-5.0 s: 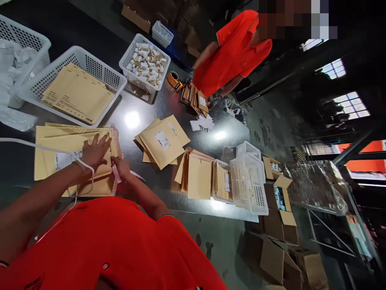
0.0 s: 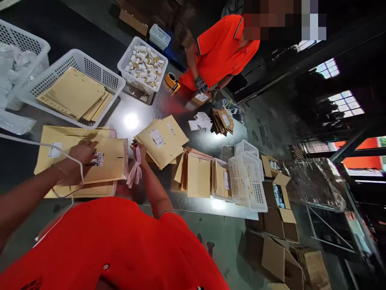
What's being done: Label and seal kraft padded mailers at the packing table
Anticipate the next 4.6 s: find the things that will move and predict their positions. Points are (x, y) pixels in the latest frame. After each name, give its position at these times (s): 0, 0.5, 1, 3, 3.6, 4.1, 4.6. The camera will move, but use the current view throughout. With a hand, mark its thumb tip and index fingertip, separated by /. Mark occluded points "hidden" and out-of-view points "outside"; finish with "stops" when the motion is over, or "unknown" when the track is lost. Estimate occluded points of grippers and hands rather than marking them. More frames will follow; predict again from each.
labeled kraft padded mailer: (96, 160) (99, 161) (91, 161) hidden (136, 116) stops
flat tan product packet: (71, 93) (71, 93) (71, 93) (71, 93) (71, 93) (75, 93) (89, 102)
bunch of pink adhesive backing strips: (135, 168) (140, 170) (146, 173) hidden (113, 140) outside outside
left hand: (99, 157)/(100, 147) (93, 165)/(100, 150) (102, 159)/(105, 149) (122, 138)/(123, 133) (112, 153)/(117, 125) outside outside

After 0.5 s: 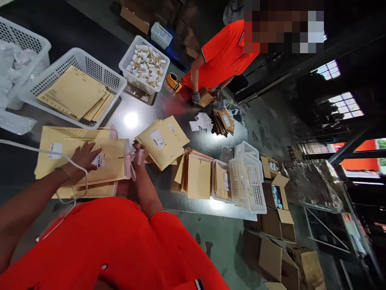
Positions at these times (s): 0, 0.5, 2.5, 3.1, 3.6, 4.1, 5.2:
labeled kraft padded mailer: (100, 161) (92, 161) hidden (137, 116) stops
labeled kraft padded mailer: (57, 147) (57, 147) (57, 147) (57, 147) (57, 147) (57, 147) (70, 150)
flat tan product packet: (71, 93) (71, 93) (71, 93) (71, 93) (76, 93) (89, 101) (136, 136)
bunch of pink adhesive backing strips: (141, 171) (146, 174) hidden (114, 141) outside outside hidden
left hand: (94, 166)/(101, 150) (103, 160)/(106, 150) (123, 140)/(124, 134) (113, 155)/(118, 126) outside outside (110, 151)/(106, 150)

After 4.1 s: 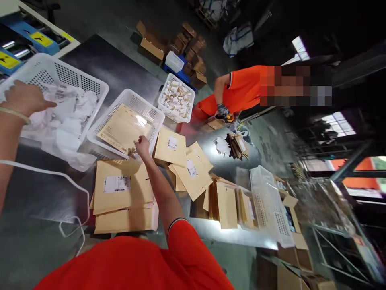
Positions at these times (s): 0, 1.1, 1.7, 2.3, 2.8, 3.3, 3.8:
labeled kraft padded mailer: (122, 184) (120, 185) (133, 192) (143, 207) (146, 215) (141, 212) (144, 210)
flat tan product packet: (125, 130) (168, 164) (160, 184) hidden hidden hidden hidden
left hand: (67, 90)/(35, 91) (148, 181)/(143, 180) (153, 192)/(151, 193) (159, 201)/(156, 202) (148, 204)/(147, 195) (143, 210)/(146, 189) (143, 211)/(150, 189)
right hand: (133, 142)/(134, 138) (179, 185)/(181, 180) (174, 202)/(176, 197) (159, 203)/(161, 204) (167, 191)/(164, 187) (163, 176)/(164, 179) (174, 196)/(171, 194)

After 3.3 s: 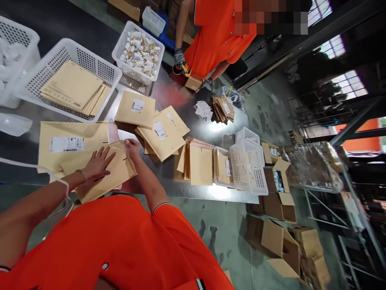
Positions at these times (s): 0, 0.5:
right hand: (128, 139)/(128, 141) (142, 158)/(140, 156)

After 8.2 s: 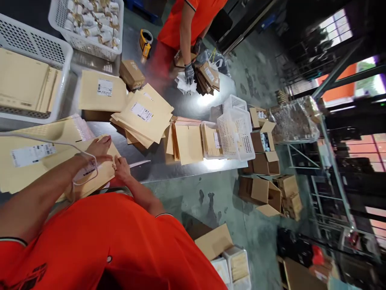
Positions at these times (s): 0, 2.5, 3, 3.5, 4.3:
labeled kraft padded mailer: (89, 167) (144, 115) stops
labeled kraft padded mailer: (36, 153) hidden (64, 159) (75, 168) (81, 169)
flat product packet with pink printed face: (19, 80) (112, 128) hidden hidden hidden
bunch of pale adhesive backing strips: (136, 164) (123, 164) (126, 170) (130, 176) (147, 160)
right hand: (113, 166)/(113, 158) (119, 138)/(120, 139) unknown

